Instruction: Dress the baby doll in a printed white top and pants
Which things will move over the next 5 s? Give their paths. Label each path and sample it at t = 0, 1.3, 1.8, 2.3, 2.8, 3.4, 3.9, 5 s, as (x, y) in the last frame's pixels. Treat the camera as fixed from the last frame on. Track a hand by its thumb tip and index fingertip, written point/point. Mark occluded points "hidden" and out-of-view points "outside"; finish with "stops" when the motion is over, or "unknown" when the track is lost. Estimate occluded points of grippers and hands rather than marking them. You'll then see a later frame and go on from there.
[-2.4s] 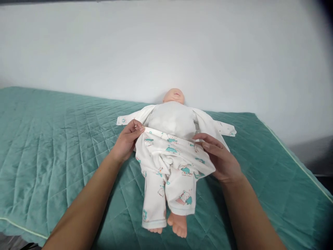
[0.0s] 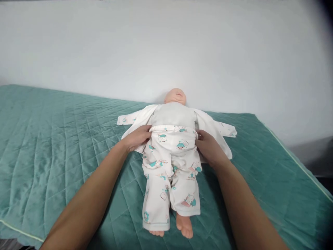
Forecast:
printed white baby pants: (172, 169) (174, 165) (173, 166) (172, 168) (173, 168) (174, 157) (174, 157) (170, 158)
right hand: (189, 140)/(188, 133) (192, 134)/(192, 130) (193, 133)/(194, 131) (190, 131)/(192, 126) (182, 135)/(188, 131) (182, 113)/(189, 116) (185, 110)/(190, 113) (194, 122)/(195, 123)

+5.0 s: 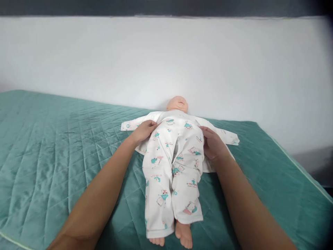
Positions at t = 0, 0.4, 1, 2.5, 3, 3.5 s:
left hand: (161, 125)/(156, 129) (156, 128)/(154, 128) (154, 128)/(157, 130) (157, 137)/(158, 133) (161, 137)/(161, 133) (157, 137)/(157, 132)
right hand: (197, 130)/(198, 131) (193, 139)/(195, 133) (196, 134)/(194, 135) (192, 136)/(192, 136) (192, 136)/(191, 136) (194, 138)/(192, 134)

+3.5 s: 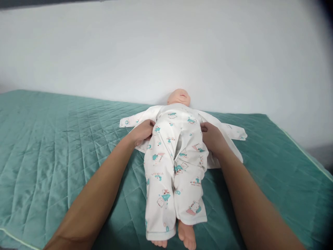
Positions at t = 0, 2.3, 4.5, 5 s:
printed white baby pants: (175, 163) (186, 164) (182, 165) (181, 165)
left hand: (158, 133)/(158, 128) (166, 122)/(172, 123) unknown

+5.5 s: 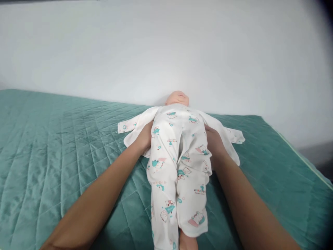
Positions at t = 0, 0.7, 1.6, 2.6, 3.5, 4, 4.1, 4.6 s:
printed white baby pants: (179, 167) (176, 166) (176, 168) (177, 160) (173, 160) (172, 164) stops
left hand: (162, 124)/(168, 124) (162, 114)/(164, 113) (169, 111)/(163, 113) unknown
right hand: (194, 128)/(193, 127) (196, 119)/(195, 118) (184, 111)/(189, 117) (190, 114)/(185, 113) (176, 234)/(166, 221) (169, 238)/(164, 243) outside (206, 238)/(201, 223)

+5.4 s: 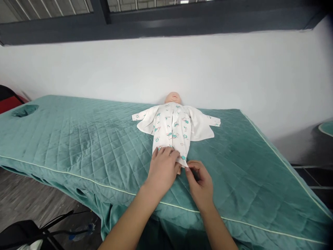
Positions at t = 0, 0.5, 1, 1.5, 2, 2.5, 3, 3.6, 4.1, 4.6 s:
left hand: (178, 162)/(180, 158) (174, 162)/(178, 165) (169, 163)/(178, 161) (166, 166)/(169, 167) (163, 173)/(163, 162) (162, 168)/(160, 167) (163, 170)/(161, 169) (162, 171)/(159, 170) (148, 157)/(148, 152) (163, 140)/(168, 136)
right hand: (186, 167)/(185, 168) (182, 167)/(182, 165) (188, 170)/(187, 173) (188, 170)/(186, 171) (184, 170)/(181, 163) (186, 169)/(182, 167) (173, 169)/(171, 162) (171, 169)/(167, 167) (187, 168)/(182, 164) (188, 143)/(184, 138)

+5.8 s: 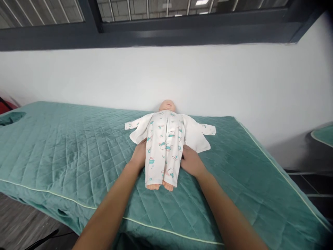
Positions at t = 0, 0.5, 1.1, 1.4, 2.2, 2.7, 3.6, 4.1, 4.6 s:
printed white baby top: (192, 131) (192, 131) (192, 134) (192, 133) (175, 131) (167, 130) stops
left hand: (154, 146)/(157, 142) (150, 157)/(157, 155) (135, 142)/(138, 139) (134, 141)/(136, 137) (134, 138)/(132, 134) (136, 126)/(137, 128) (165, 112)/(166, 112) stops
right hand: (179, 155)/(173, 152) (183, 157)/(179, 159) (202, 144)/(209, 141) (199, 141)/(201, 144) (177, 120)/(177, 122) (171, 116)/(171, 112) (174, 114)/(172, 114) (171, 114)/(169, 111) (169, 115)/(167, 111)

